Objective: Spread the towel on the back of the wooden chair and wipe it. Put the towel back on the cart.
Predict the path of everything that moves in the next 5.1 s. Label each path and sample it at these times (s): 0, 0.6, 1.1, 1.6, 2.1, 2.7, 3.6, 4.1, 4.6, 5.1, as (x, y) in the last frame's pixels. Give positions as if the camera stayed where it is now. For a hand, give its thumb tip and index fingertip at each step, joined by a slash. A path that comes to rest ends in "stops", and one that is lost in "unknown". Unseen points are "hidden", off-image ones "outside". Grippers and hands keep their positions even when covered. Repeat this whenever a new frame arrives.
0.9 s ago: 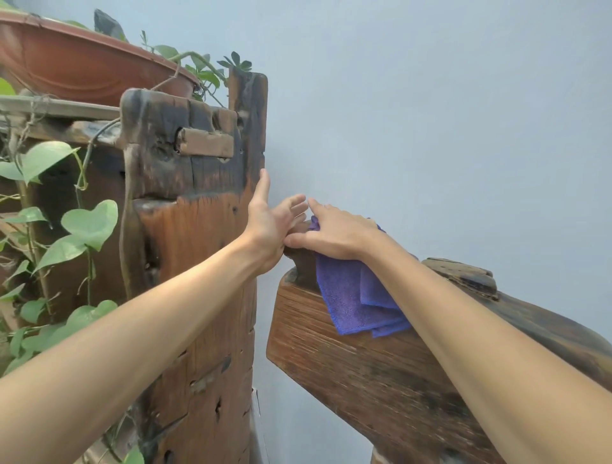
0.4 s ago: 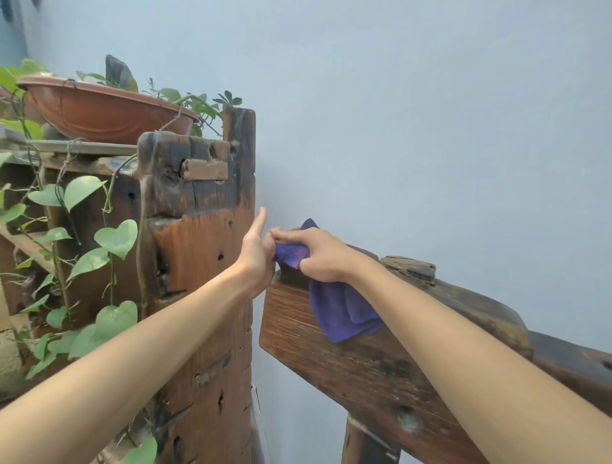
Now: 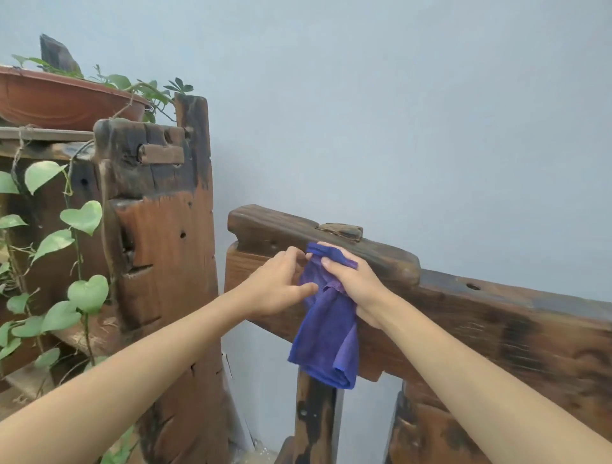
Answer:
purple towel: (327, 320) (548, 437) outside outside outside outside hidden hidden hidden hidden
left hand: (316, 289)/(306, 266) (541, 434)/(523, 433) outside outside (570, 389)/(524, 391) (518, 289)/(539, 313) unknown
right hand: (324, 264)/(315, 249) (581, 330)/(543, 320) outside outside outside outside unknown

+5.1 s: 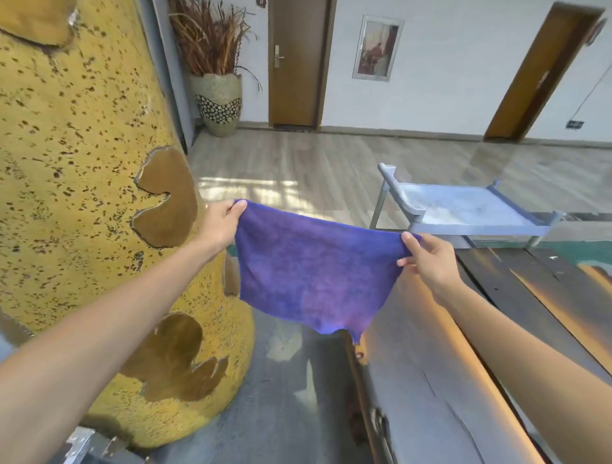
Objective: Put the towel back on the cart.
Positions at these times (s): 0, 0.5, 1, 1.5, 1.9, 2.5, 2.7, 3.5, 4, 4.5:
purple towel: (316, 271) (337, 200) (335, 163) (328, 141) (344, 137) (381, 136) (392, 135) (439, 158) (446, 189) (449, 199)
left hand: (241, 202)/(244, 222) (288, 152)/(283, 168) (298, 134)/(291, 146) (303, 117)/(301, 127) (325, 115)/(326, 120) (373, 118)/(373, 120) (393, 121)/(393, 124) (478, 149)/(473, 151) (497, 196)/(490, 198) (500, 208)/(497, 211)
right hand: (405, 235)/(402, 243) (397, 174)/(393, 179) (382, 151)/(379, 156) (369, 132)/(366, 134) (378, 135)/(377, 137) (403, 145)/(401, 144) (406, 141)/(405, 141) (429, 157)/(427, 161) (437, 195)/(435, 193) (435, 210)/(435, 210)

